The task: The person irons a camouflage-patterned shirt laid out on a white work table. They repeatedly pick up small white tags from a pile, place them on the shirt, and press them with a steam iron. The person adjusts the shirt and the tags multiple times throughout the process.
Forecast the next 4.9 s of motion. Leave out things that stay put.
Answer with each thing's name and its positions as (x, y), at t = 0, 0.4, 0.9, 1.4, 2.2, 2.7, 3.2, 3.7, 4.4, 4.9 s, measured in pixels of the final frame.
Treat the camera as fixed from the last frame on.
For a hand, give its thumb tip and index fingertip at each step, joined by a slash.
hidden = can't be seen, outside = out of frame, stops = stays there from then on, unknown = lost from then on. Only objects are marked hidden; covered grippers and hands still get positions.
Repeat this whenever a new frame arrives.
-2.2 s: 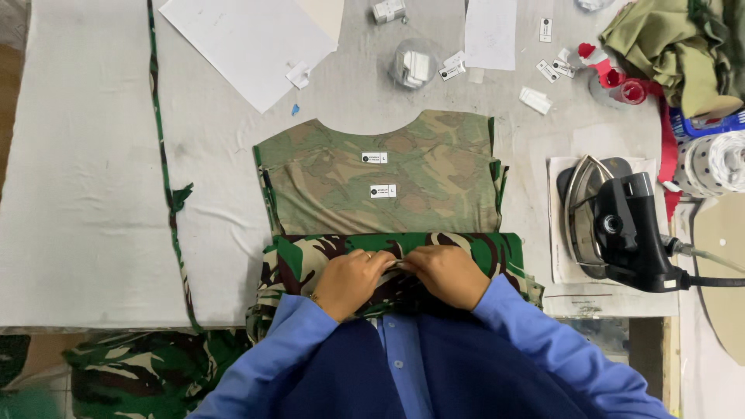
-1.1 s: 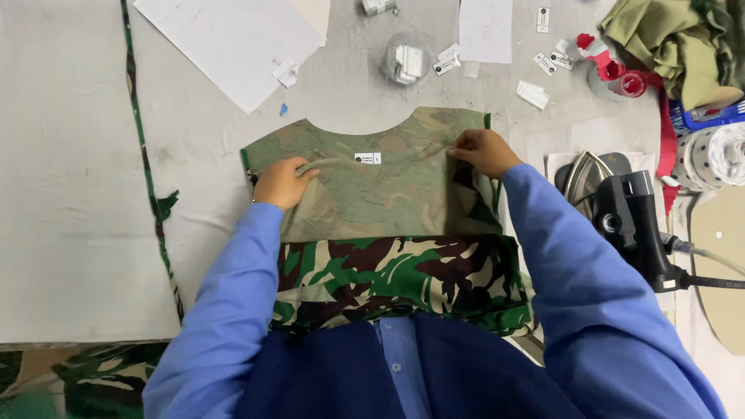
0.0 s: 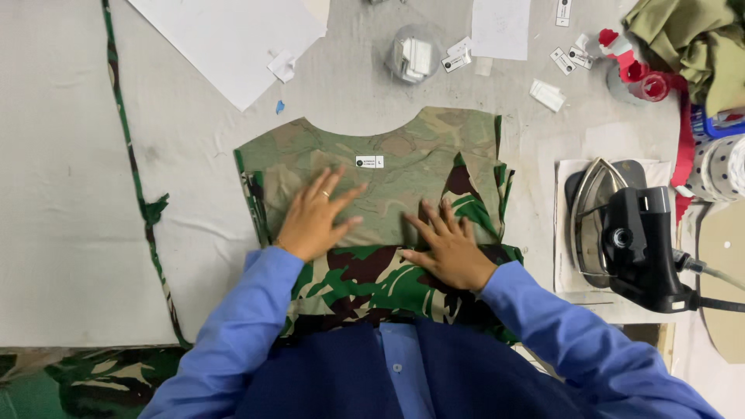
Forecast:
black steam iron: (630, 241) (630, 241) (630, 241) (630, 241) (630, 241) (630, 241) (630, 241) (424, 198) (623, 236) (621, 241)
camouflage shirt panel: (387, 282) (387, 282) (387, 282) (387, 282) (387, 282) (387, 282) (387, 282) (387, 282) (391, 287) (377, 251)
small white tag: hidden hidden (414, 56) (401, 143) (383, 200) stops
left hand: (353, 207)/(356, 173) (339, 194)/(326, 158) (340, 193)/(322, 155) (356, 195)/(346, 178) (371, 207)/(325, 164) (372, 209)/(324, 165) (317, 188)/(276, 160) (256, 191)/(238, 173) (330, 301)/(324, 295) (327, 250)/(316, 232)
right hand: (405, 240)/(411, 198) (424, 178)/(432, 139) (433, 55)/(426, 50) (408, 135)/(404, 126) (396, 202)/(421, 186) (395, 202)/(422, 186) (595, 183)/(637, 174) (376, 223)/(380, 185) (613, 188)/(650, 188) (440, 234)/(437, 227)

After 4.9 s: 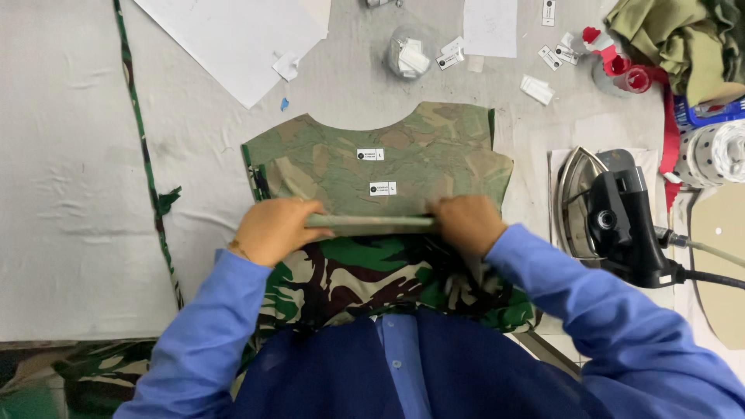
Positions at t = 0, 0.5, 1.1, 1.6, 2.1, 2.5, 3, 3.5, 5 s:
black steam iron: (613, 222) (613, 222) (613, 222) (613, 222) (613, 222) (613, 222) (613, 222) (613, 222) (376, 187)
camouflage shirt panel: (378, 239) (378, 204) stops
small white tag: hidden hidden hidden hidden (406, 46) (431, 63) (382, 195) (382, 188) hidden
left hand: (331, 232)/(321, 216) (315, 157)/(306, 153) (350, 192)/(341, 158) (387, 226)/(376, 219) (450, 300)/(461, 304) (408, 229)/(416, 224) (365, 201)/(324, 160) (367, 193)/(320, 150) (252, 150)/(249, 138)
right hand: (438, 219)/(435, 213) (454, 157)/(458, 151) (446, 175)/(464, 144) (445, 132)/(451, 127) (418, 56)/(411, 54) (420, 65)/(419, 62) (394, 194)/(415, 181) (393, 189)/(417, 177) (336, 207)/(334, 170)

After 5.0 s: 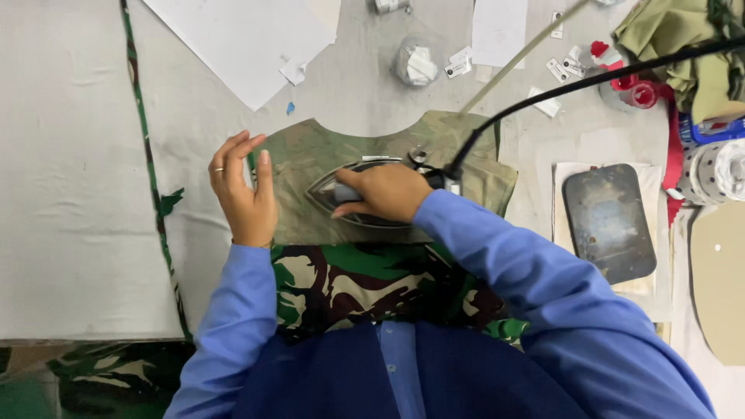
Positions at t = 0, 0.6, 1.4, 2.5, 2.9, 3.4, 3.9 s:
black steam iron: (384, 193) (625, 229) stops
camouflage shirt panel: (390, 282) (390, 282) (387, 206) stops
small white tag: hidden hidden hidden (422, 57) (438, 62) (386, 193) (388, 191)
left hand: (262, 154)/(259, 142) (277, 203)/(272, 188) (299, 173)/(297, 168) (353, 181)/(331, 144) (354, 213)/(343, 172) (394, 190)/(394, 182) (374, 197)/(350, 167)
right hand: (344, 212)/(343, 174) (607, 191)/(645, 183) (468, 172)/(473, 165) (422, 66)/(428, 56) (434, 68)/(436, 63) (396, 211)/(399, 193) (401, 193)/(403, 185)

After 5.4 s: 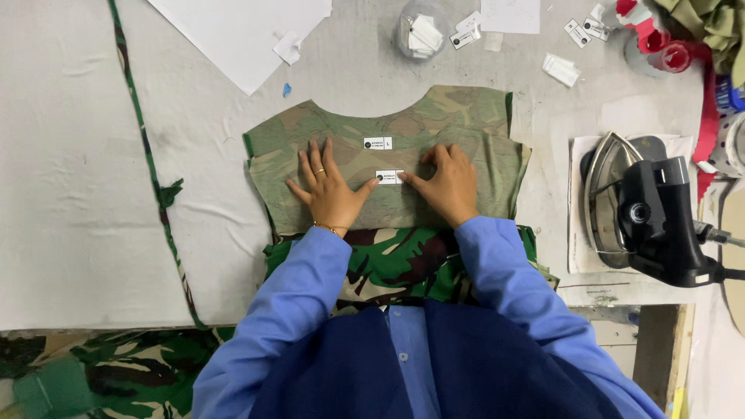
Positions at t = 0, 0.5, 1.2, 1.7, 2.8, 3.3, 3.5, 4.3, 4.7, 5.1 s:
black steam iron: (645, 215) (645, 215) (375, 177) (639, 205) (645, 211) stops
camouflage shirt panel: (396, 265) (396, 265) (396, 265) (396, 265) (392, 262) (383, 191) stops
left hand: (374, 185)/(328, 141) (339, 164)/(309, 139) (263, 163)/(247, 140) (275, 166)/(261, 148) (331, 247)/(341, 244) (301, 155)/(289, 149) (316, 148)/(298, 147) (358, 181)/(339, 139) (351, 195)/(346, 167) (355, 220)/(348, 207)
right hand: (405, 177)/(428, 163) (551, 161)/(580, 142) (328, 201)/(317, 160) (623, 157)/(643, 153) (435, 271)/(440, 256) (471, 145)/(477, 138) (462, 139)/(473, 135) (430, 46)/(433, 44) (422, 30)/(427, 27) (423, 29)/(429, 25)

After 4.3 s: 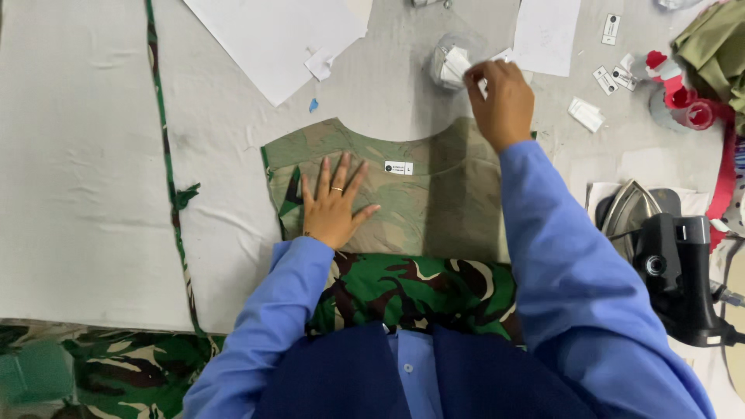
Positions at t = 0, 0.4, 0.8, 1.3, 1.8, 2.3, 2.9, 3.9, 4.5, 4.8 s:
black steam iron: (661, 267) (661, 267) (661, 267) (661, 267) (661, 267) (661, 267) (661, 267) (650, 244) (444, 207) (629, 257)
small white tag: hidden hidden (455, 56) (457, 116) (407, 203) stops
left hand: (379, 208)/(364, 163) (370, 221)/(369, 192) (373, 247)/(366, 232) (396, 211)/(396, 204) (398, 204)/(386, 189) (392, 212)/(352, 162) (392, 212)/(351, 161) (315, 186)/(296, 164) (281, 189)/(271, 173) (282, 221)/(275, 210)
right hand: (466, 83)/(469, 81) (458, 64)/(463, 61) (458, 63)/(465, 59) (454, 125)/(458, 124) (415, 204)/(418, 196) (419, 207)/(440, 197) (420, 208)/(441, 197) (630, 210)/(657, 197) (397, 224)/(396, 186) (608, 212)/(631, 198)

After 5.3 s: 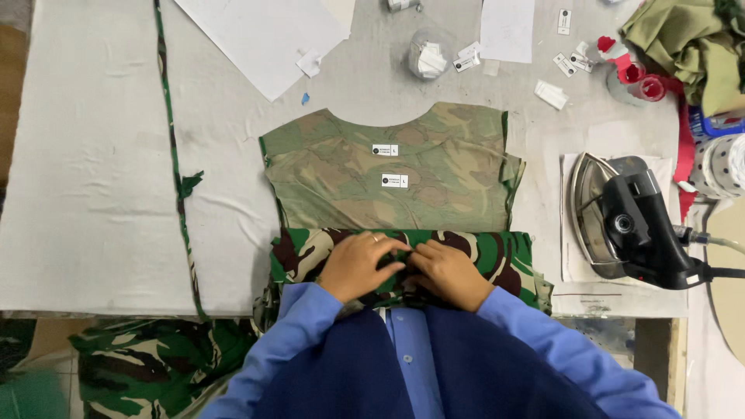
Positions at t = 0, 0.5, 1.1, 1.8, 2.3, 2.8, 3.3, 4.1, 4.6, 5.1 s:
camouflage shirt panel: (402, 268) (405, 267) (403, 273) (391, 196) stops
small white tag: hidden hidden hidden hidden hidden hidden hidden (415, 92) (397, 181) (397, 180)
left hand: (401, 262)/(403, 244) (379, 256)/(385, 250) (378, 262)/(369, 252) (335, 162)/(322, 157) (336, 147)/(324, 144) (430, 239)/(411, 228) (466, 295)/(476, 288) (376, 157)/(363, 146) (381, 186)/(357, 155) (383, 185)/(340, 144)
right hand: (413, 276)/(416, 261) (432, 258)/(433, 255) (447, 274)/(450, 262) (489, 164)/(491, 153) (469, 148)/(476, 141) (454, 201)/(460, 182) (475, 194)/(474, 186) (424, 86)/(425, 85) (407, 186)/(410, 179) (405, 184)/(433, 168)

